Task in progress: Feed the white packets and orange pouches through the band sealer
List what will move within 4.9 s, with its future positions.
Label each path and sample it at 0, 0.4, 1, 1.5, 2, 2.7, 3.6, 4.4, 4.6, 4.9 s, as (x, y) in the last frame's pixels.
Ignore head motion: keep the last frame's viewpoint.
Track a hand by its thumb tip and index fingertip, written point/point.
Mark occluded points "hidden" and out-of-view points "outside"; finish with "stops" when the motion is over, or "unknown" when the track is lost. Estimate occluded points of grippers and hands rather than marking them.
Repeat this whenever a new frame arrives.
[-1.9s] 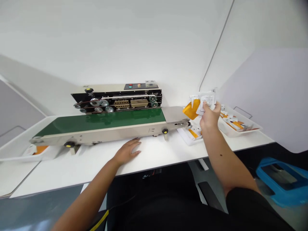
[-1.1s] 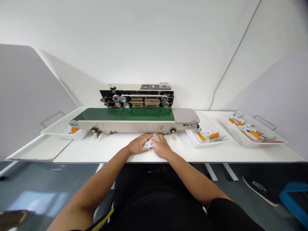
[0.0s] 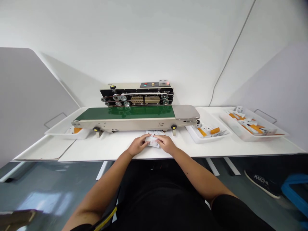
white packet: (153, 141) (151, 145) (162, 109) (164, 103) (151, 104) (71, 111) stops
white packet: hidden hidden hidden hidden hidden hidden (147, 136) (148, 142) (156, 120) (178, 100)
left hand: (148, 141)/(150, 135) (148, 141)/(148, 138) (144, 139)/(145, 133) (144, 137)/(145, 134) (144, 137)/(145, 136) (147, 138)/(150, 136) (143, 136)/(143, 131) (143, 137)/(141, 135) (142, 136)/(141, 132) (142, 136)/(142, 132)
right hand: (156, 140)/(152, 137) (157, 142)/(154, 141) (178, 109)/(177, 107) (173, 106)/(173, 104) (165, 103)/(166, 102) (149, 140)/(147, 132) (150, 137)/(148, 131) (150, 142)/(147, 139) (159, 121)/(157, 118) (179, 103)/(178, 101)

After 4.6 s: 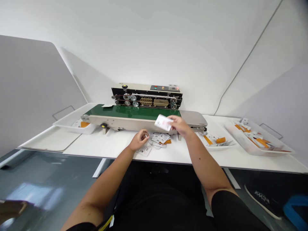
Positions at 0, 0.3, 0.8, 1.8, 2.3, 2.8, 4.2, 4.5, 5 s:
white packet: (164, 123) (187, 106) (172, 106) (149, 105) (149, 105) (149, 105) hidden hidden hidden
white packet: (145, 150) (145, 150) (145, 150) (144, 144) (150, 135) (152, 139) (184, 100) (183, 106) (174, 105)
left hand: (149, 137)/(148, 133) (149, 137)/(149, 134) (149, 137)/(149, 136) (142, 131)/(142, 131) (149, 136)/(147, 134) stops
right hand: (168, 124)/(166, 120) (188, 109)/(187, 107) (173, 108)/(173, 107) (142, 148)/(139, 144) (152, 137)/(151, 131) (153, 136)/(153, 135) (183, 105)/(184, 103) (182, 109)/(183, 107) (175, 107)/(175, 107)

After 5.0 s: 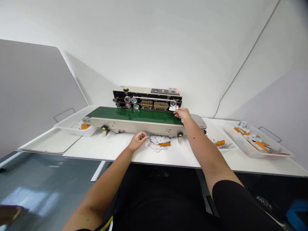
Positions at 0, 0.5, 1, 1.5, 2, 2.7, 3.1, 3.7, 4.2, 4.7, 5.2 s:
white packet: (174, 108) (163, 108) (163, 108) (163, 108) (163, 108) (163, 108) (163, 108) hidden hidden hidden hidden
white packet: hidden hidden hidden (152, 139) (153, 139) (153, 145) (153, 143) (184, 107) (175, 109) (162, 108) (162, 108)
right hand: (175, 110)/(175, 110) (151, 144)/(150, 137) (149, 151)/(146, 145) (156, 143)/(151, 141) (154, 142)/(154, 134) (153, 143)/(152, 138) (155, 141)/(154, 139) (182, 112)/(182, 109) (175, 113)/(175, 111) (158, 132)/(154, 128) (149, 149)/(150, 142)

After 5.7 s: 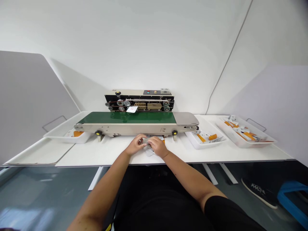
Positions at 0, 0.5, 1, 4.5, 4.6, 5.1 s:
white packet: (146, 141) (146, 137) (146, 144) (113, 105) stops
right hand: (150, 142)/(146, 143) (150, 140)/(148, 140) (151, 140)/(148, 140) (163, 137)/(159, 135) stops

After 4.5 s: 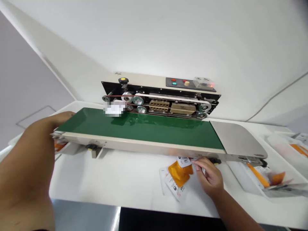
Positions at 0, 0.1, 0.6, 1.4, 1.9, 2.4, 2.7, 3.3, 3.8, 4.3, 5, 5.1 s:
white packet: (184, 162) (182, 160) (193, 161) (240, 223) outside hidden outside outside hidden hidden outside (302, 147)
right hand: (197, 167)/(191, 163) (196, 167)/(191, 164) (198, 168)/(192, 164) (184, 172)/(180, 161) (185, 171)/(182, 174) (204, 187)/(197, 185) (191, 170)/(187, 165) (194, 175)/(191, 154) (194, 175)/(191, 161) (199, 173)/(192, 165) (219, 120)/(220, 115) (216, 120)/(216, 115)

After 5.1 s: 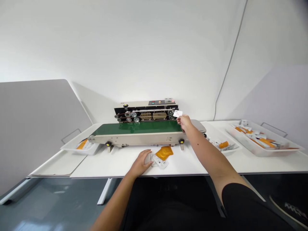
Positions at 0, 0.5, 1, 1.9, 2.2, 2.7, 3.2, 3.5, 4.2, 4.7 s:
white packet: (178, 114) (177, 116) (168, 117) (147, 120) (147, 120) (147, 120) (147, 120) (147, 120) hidden hidden
orange pouch: hidden hidden hidden hidden (159, 160) (154, 161) (155, 163) (152, 158) (153, 163) (156, 166)
left hand: (151, 162)/(152, 152) (152, 162)/(152, 154) (151, 162)/(152, 154) (152, 162)/(153, 153) (153, 162)/(153, 154) (153, 164)/(154, 163) (150, 162)/(152, 155) (148, 158)/(146, 150) (149, 159)/(148, 160) (151, 164)/(152, 156)
right hand: (177, 118)/(177, 115) (178, 119)/(180, 118) (172, 117)/(172, 117) (158, 156)/(156, 149) (163, 150)/(158, 149) (156, 162)/(149, 159) (155, 161)/(152, 156) (155, 163)/(152, 155) (156, 159)/(155, 156) (155, 161)/(153, 161)

